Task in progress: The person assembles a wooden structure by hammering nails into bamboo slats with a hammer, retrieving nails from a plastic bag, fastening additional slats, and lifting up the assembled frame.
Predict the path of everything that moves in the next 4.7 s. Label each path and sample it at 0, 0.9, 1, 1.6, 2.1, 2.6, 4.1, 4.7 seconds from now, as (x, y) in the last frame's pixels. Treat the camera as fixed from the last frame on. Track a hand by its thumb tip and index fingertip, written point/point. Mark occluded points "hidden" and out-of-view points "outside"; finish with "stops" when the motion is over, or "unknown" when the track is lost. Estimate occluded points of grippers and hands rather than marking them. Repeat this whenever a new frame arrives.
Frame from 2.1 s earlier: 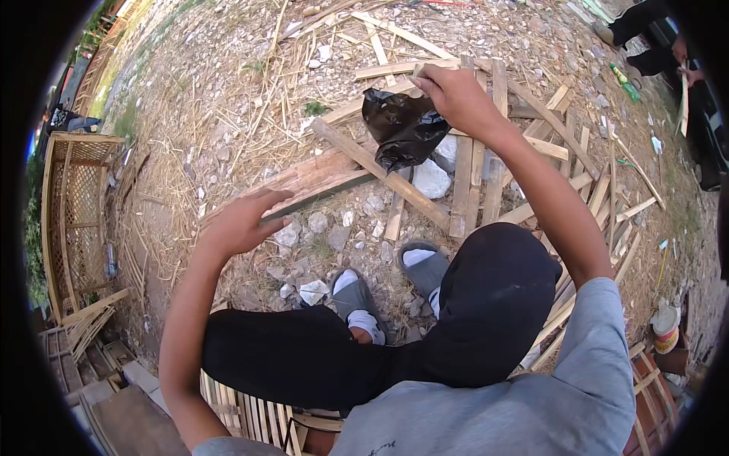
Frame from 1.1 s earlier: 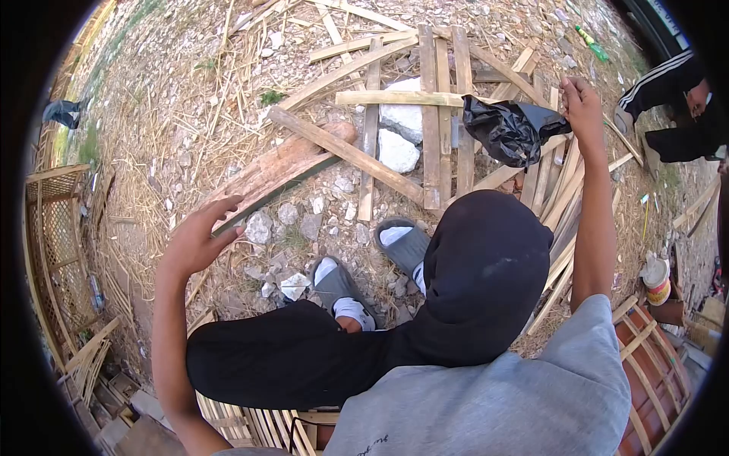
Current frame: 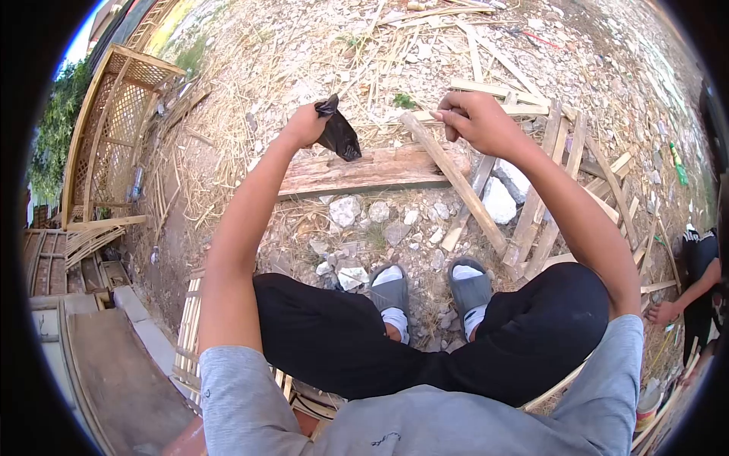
black plastic bag: (338, 131) (348, 103) stops
hammer with wooden handle: hidden hidden hidden hidden hidden (528, 359) (523, 367) (555, 252)
small metal nail: hidden (442, 133) (441, 132) (333, 89) (358, 107) hidden hidden hidden
left hand: (332, 114)/(329, 113) (438, 128)/(442, 130) (437, 128)/(440, 131) (330, 91)/(325, 87) (354, 109)/(351, 104) (501, 164)/(508, 156) (546, 165)/(543, 155) (543, 167)/(552, 153)
right hand: (437, 115)/(445, 120) (447, 132)/(446, 137) (445, 129)/(446, 134) (384, 178)/(388, 176) (474, 199)/(473, 191) (525, 357)/(533, 352) (518, 370)/(521, 372) (549, 260)/(549, 262)

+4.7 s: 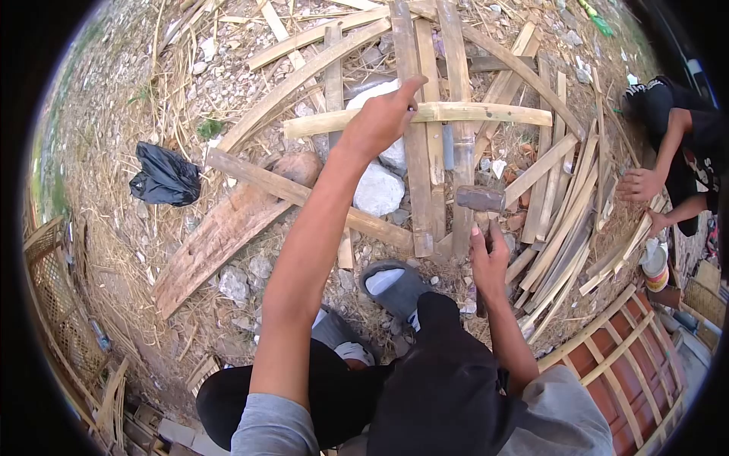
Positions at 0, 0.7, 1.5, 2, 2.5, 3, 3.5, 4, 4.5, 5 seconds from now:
hammer with wooden handle: (481, 212) (462, 201) (461, 199) (460, 199) (460, 198) (460, 199) (460, 198) (460, 198) (460, 198) (470, 155)
left hand: (410, 113)/(416, 86) (416, 112)/(413, 103) (405, 107)/(407, 90) (415, 108)/(413, 87) (419, 106)/(414, 97) (418, 110)/(414, 101) (416, 111)/(416, 103) stops
right hand: (475, 230)/(477, 226) (459, 220)/(466, 215) (459, 219)/(468, 210) (459, 219)/(466, 212) (458, 218)/(467, 213) (458, 217)/(467, 213) (458, 218)/(467, 212) (458, 218)/(466, 212) (459, 217)/(468, 214) (465, 179)/(476, 166)

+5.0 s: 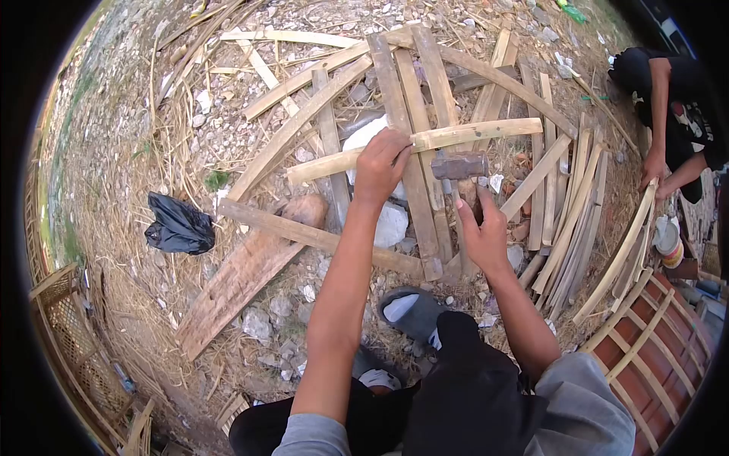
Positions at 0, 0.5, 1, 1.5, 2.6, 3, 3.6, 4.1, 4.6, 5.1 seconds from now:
hammer with wooden handle: (462, 179) (447, 155) (437, 148) (452, 150) (437, 145) (430, 145) (447, 130) (427, 147) stops
right hand: (460, 203)/(471, 188) (447, 180)/(460, 163) (441, 174)/(452, 153) (453, 176)/(450, 167) (442, 179)/(452, 159) (437, 178)/(447, 156) (448, 167)/(461, 139) (437, 180)/(447, 154) (441, 179)/(450, 153) (439, 183)/(445, 157)

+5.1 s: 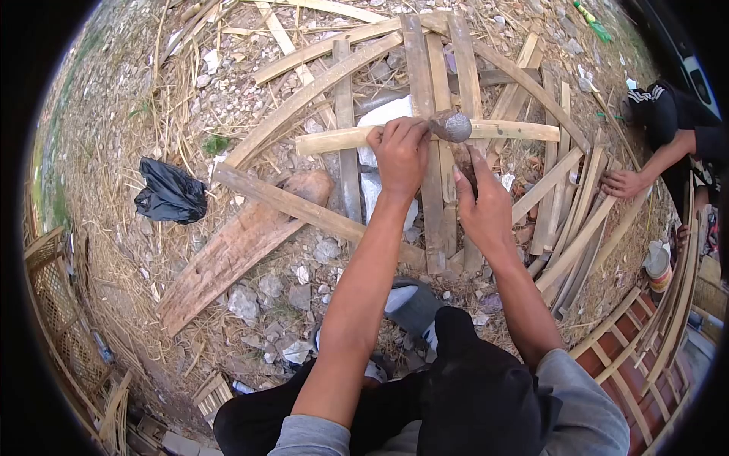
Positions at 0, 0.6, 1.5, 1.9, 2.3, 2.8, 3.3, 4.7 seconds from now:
hammer with wooden handle: (454, 141) (473, 139) (526, 110) (496, 118) (467, 140) (487, 132) (515, 127) (481, 152)
left hand: (429, 135)/(426, 127) (434, 163)/(392, 117) unknown
right hand: (462, 175)/(471, 149) (471, 174)/(483, 154) (504, 156)/(518, 130) (491, 155)/(504, 140) (463, 170)/(474, 162) (482, 168)/(492, 151) (490, 169)/(502, 145) (479, 183)/(488, 167)

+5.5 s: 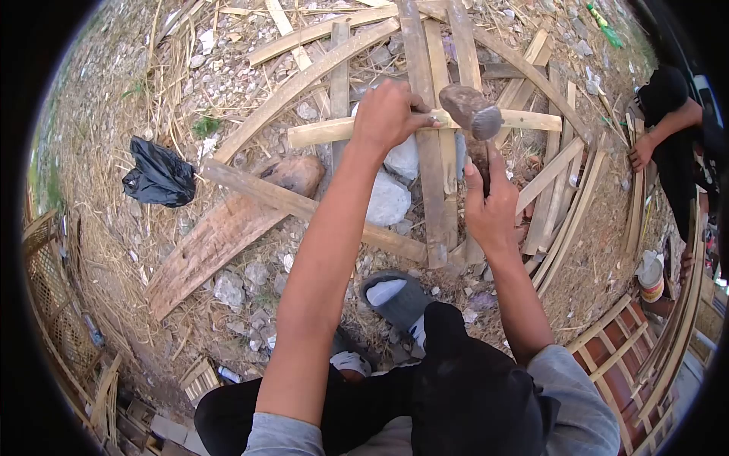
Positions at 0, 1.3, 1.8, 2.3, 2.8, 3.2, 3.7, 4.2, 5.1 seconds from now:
hammer with wooden handle: (473, 129) (470, 129) (468, 132) (472, 133) (452, 135) (564, 127) (472, 134) (542, 156) (466, 166)
left hand: (436, 124)/(422, 110) (380, 114)/(363, 104) (372, 111)/(349, 116) (371, 113)/(344, 129) stops
right hand: (468, 167)/(481, 147) (463, 169)/(476, 156) (458, 166)/(474, 155) (465, 178)/(477, 162) (456, 176)/(469, 162) (508, 178)/(517, 153) (466, 174)/(476, 163) (498, 185)/(505, 161) (478, 180)/(487, 162)

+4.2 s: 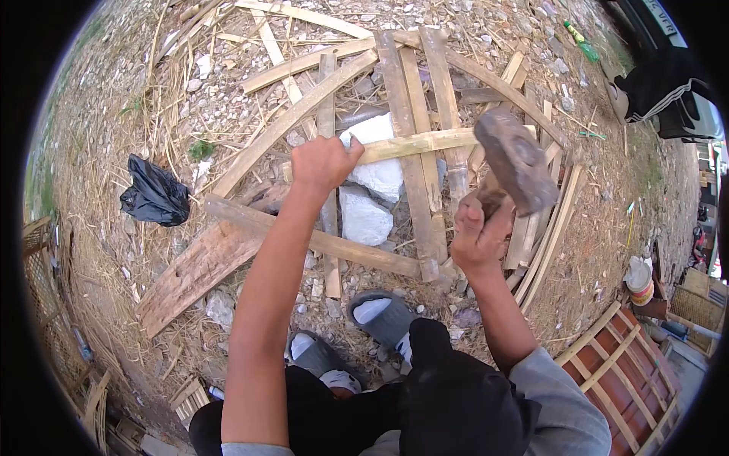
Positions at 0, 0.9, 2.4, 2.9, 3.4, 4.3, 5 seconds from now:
hammer with wooden handle: (508, 173) (443, 188) (500, 149) (548, 145) (472, 136) (483, 120) (560, 274)
bamboo slat frame: (407, 145) (407, 145) (406, 142) (406, 142) (405, 143) (410, 142) (424, 127)
left hand: (356, 143)/(332, 157) (358, 140)/(335, 156) (356, 140)/(333, 157) (356, 139)/(333, 156) (357, 140)/(335, 157) (361, 142)/(337, 159) (361, 124)/(320, 144)
right hand: (467, 202)/(475, 180) (455, 200)/(462, 183) (476, 181)/(463, 180) (508, 173)/(486, 163) (463, 180)/(461, 183) (482, 162)/(476, 172) (549, 298)/(538, 295)

